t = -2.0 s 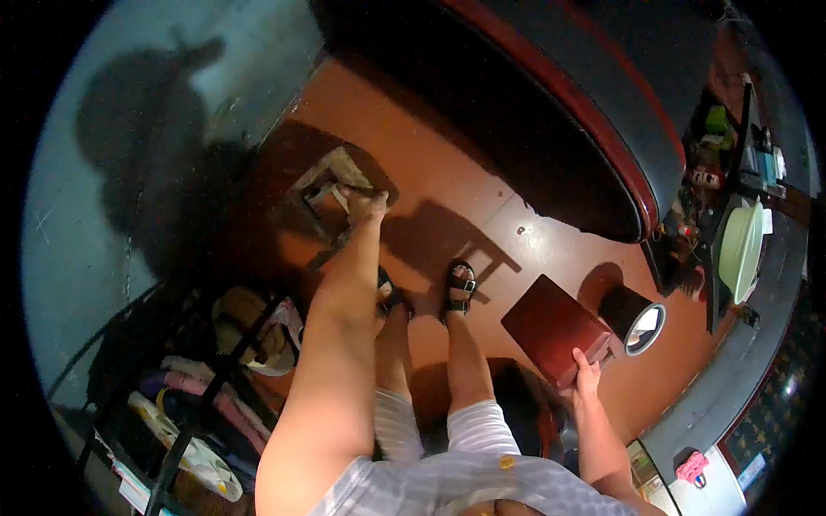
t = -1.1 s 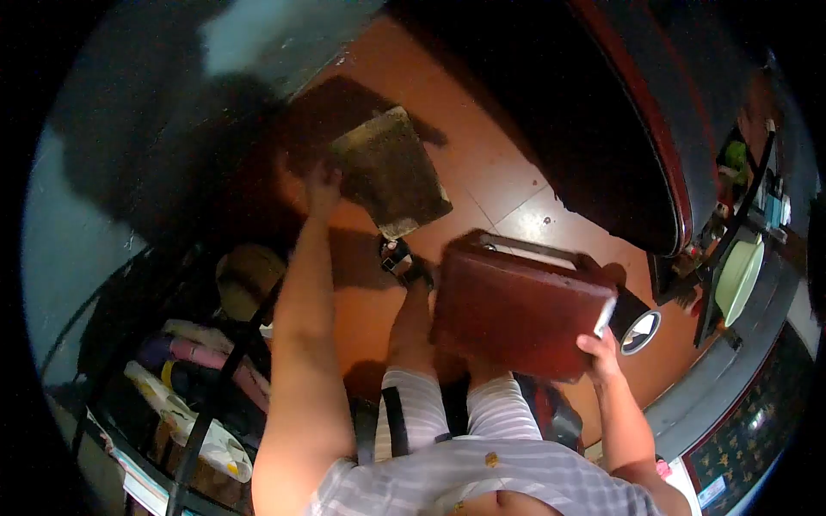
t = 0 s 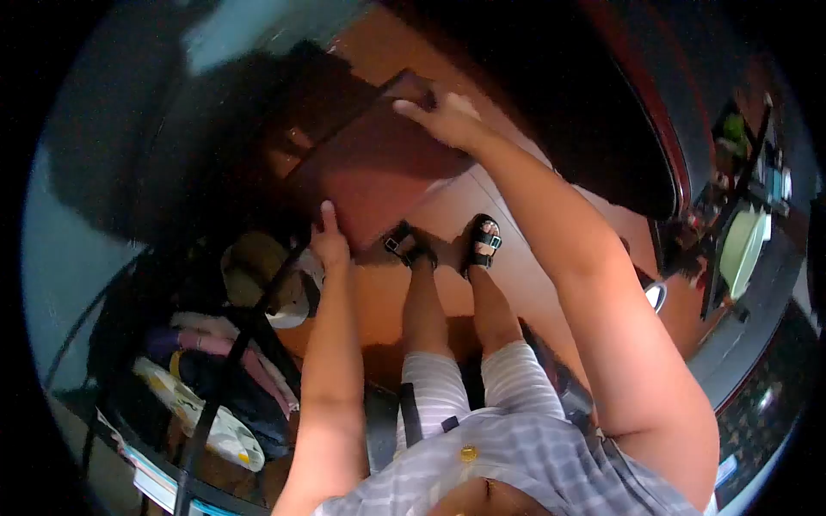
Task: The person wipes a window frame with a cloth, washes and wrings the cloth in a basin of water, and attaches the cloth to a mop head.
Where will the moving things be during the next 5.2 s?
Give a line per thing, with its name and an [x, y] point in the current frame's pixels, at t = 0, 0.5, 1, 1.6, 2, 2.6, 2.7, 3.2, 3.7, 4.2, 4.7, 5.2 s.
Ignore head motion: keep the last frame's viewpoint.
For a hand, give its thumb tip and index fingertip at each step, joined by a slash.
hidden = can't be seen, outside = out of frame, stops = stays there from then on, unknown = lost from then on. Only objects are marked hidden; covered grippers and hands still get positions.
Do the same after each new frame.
red-brown stool: [379, 163] [386, 162] [386, 163] [397, 150] stops
left hand: [326, 202]/[316, 215] [335, 194]/[321, 209] [336, 197]/[325, 204] [325, 263]/[316, 258] [369, 503]/[372, 492] unknown
right hand: [399, 109]/[430, 92] [425, 104]/[452, 93] [430, 98]/[455, 91] [493, 166]/[503, 145] [602, 381]/[610, 367] unknown

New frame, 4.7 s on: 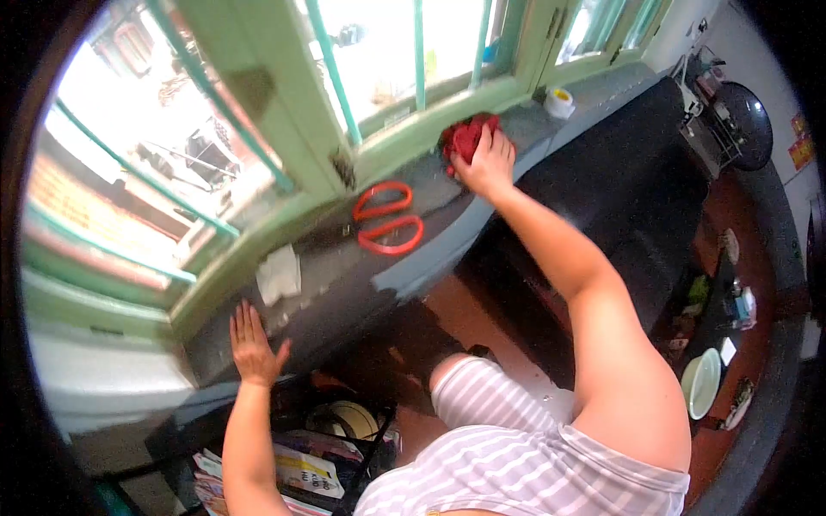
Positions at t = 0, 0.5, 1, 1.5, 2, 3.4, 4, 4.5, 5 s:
red cloth: [466, 138] [474, 121] [468, 130] [467, 136] [468, 130] hidden hidden hidden hidden
right hand: [453, 158]/[490, 122] [471, 159]/[476, 125] [467, 160]/[476, 131] stops

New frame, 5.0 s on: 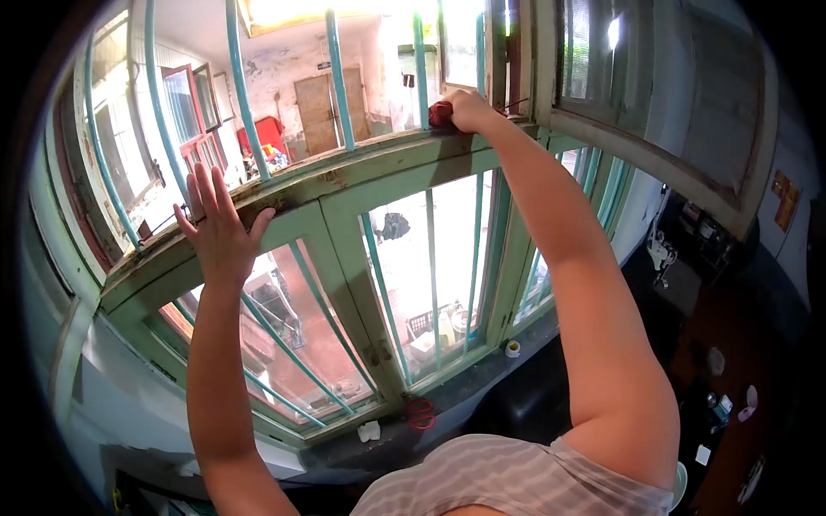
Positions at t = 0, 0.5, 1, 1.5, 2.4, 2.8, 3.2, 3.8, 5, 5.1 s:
red cloth: [443, 115] [496, 84] [502, 108] [490, 92] [496, 109] [494, 111] [354, 138] [383, 124] [448, 114] [449, 114]
left hand: [267, 206]/[215, 165] [267, 205]/[215, 165] [265, 206]/[215, 164] [265, 204]/[217, 163] [266, 204]/[219, 162] [267, 206]/[217, 164] [266, 208]/[212, 168] [245, 226]/[189, 187] unknown
right hand: [451, 114]/[445, 107] [493, 75]/[500, 64] [507, 111]/[514, 104] [491, 92]/[500, 85] [500, 109]/[495, 103] [492, 117]/[496, 112] [331, 156]/[336, 146] [381, 125]/[384, 120] [455, 121]/[449, 118] [456, 118]/[452, 116]

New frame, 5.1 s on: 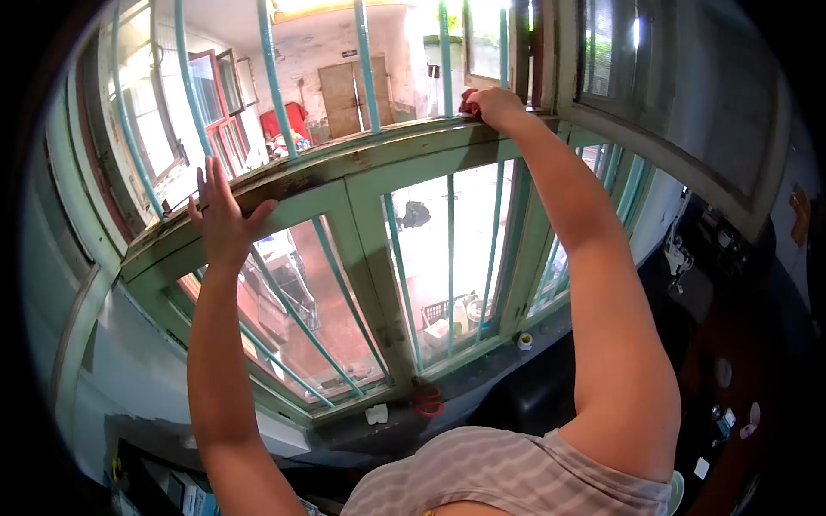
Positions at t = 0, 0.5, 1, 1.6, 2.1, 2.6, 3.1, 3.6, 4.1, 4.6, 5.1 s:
red cloth: [471, 103] [342, 129] [316, 146] [309, 120] [233, 160] [217, 178] [131, 238] [154, 203] [168, 115] [197, 51] [145, 89]
left hand: [275, 203]/[214, 159] [271, 206]/[210, 163] [191, 266]/[129, 240] [185, 279]/[132, 250] unknown
right hand: [479, 107]/[475, 106] [323, 161]/[322, 148] [334, 158]/[322, 148] [313, 116]/[311, 102] [228, 172]/[232, 168] [213, 204]/[213, 192] [137, 242]/[136, 233] [152, 200]/[154, 186] [181, 110]/[179, 102] [188, 95]/[182, 84] [142, 112]/[148, 76]

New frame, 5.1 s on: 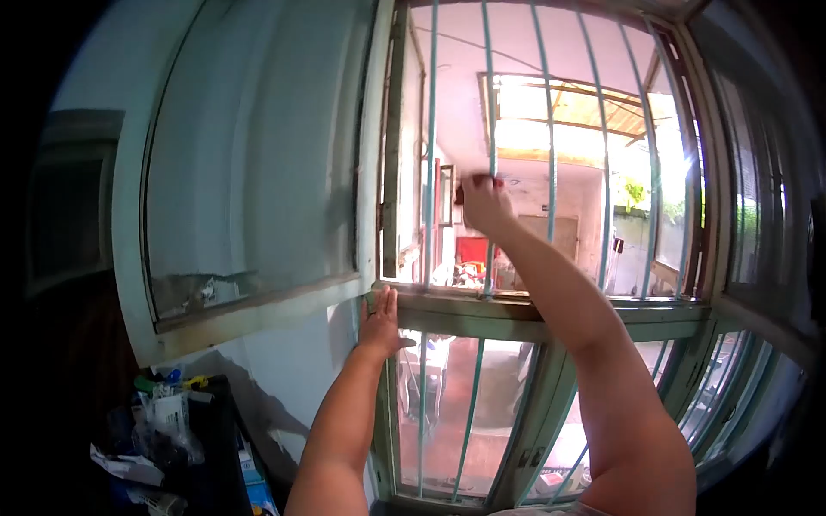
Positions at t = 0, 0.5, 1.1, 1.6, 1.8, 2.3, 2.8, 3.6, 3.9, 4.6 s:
red cloth: [467, 191] [431, 258] [379, 216] [380, 274] [391, 264] [399, 276] [381, 275] [436, 281] [438, 280] [481, 284]
left hand: [413, 343]/[390, 289] [415, 342]/[391, 289] [411, 338]/[391, 289] [413, 339]/[388, 299] [413, 332]/[387, 289] [407, 335]/[385, 289] [396, 332]/[370, 304] [413, 321]/[409, 289] [415, 316]/[413, 285] [455, 315]/[449, 292]
right hand: [462, 206]/[469, 182] [418, 280]/[423, 271] [376, 245]/[374, 226] [398, 289]/[393, 280] [398, 259]/[400, 251] [408, 270]/[405, 268] [383, 301]/[383, 293] [448, 307]/[438, 290] [444, 304]/[448, 295] [502, 295]/[487, 285]

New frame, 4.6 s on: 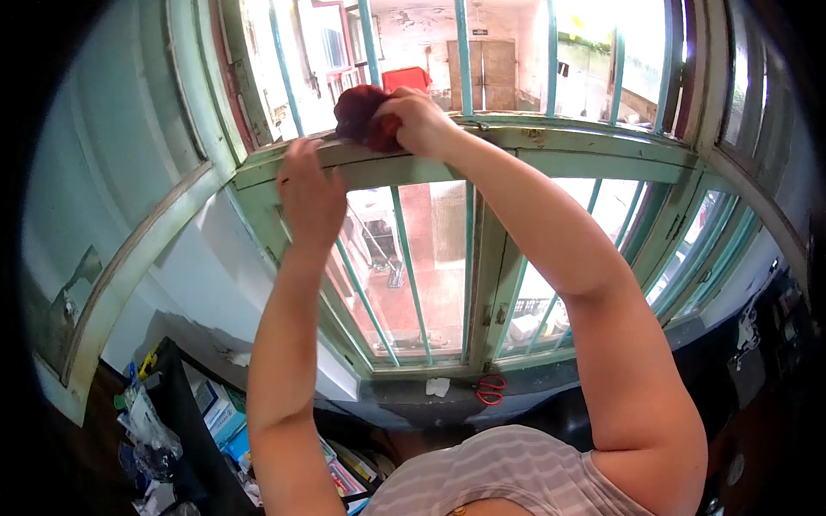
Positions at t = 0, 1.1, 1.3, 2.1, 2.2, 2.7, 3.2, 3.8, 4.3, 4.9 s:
red cloth: [368, 116] [289, 95] [254, 155] [309, 140] [338, 132] [461, 115] [540, 78] [503, 98] [675, 136] [689, 64]
thin metal hook rod: [323, 133] [333, 221] [281, 340] hidden hidden hidden hidden hidden hidden hidden
left hand: [336, 169]/[318, 141] [312, 241]/[314, 232] [269, 367]/[264, 361] [160, 428]/[161, 430] [164, 423]/[163, 425] [230, 321]/[227, 325] [304, 147]/[299, 147] [322, 107]/[323, 106] [337, 64]/[337, 57] [546, 118]/[532, 94]
right hand: [402, 125]/[377, 115] [310, 89]/[293, 81] [267, 149]/[252, 142] [329, 156]/[328, 149] [357, 149]/[359, 144] [476, 132]/[472, 122] [549, 83]/[552, 68] [514, 119]/[517, 115] [683, 148]/[681, 144] [689, 75]/[691, 71]

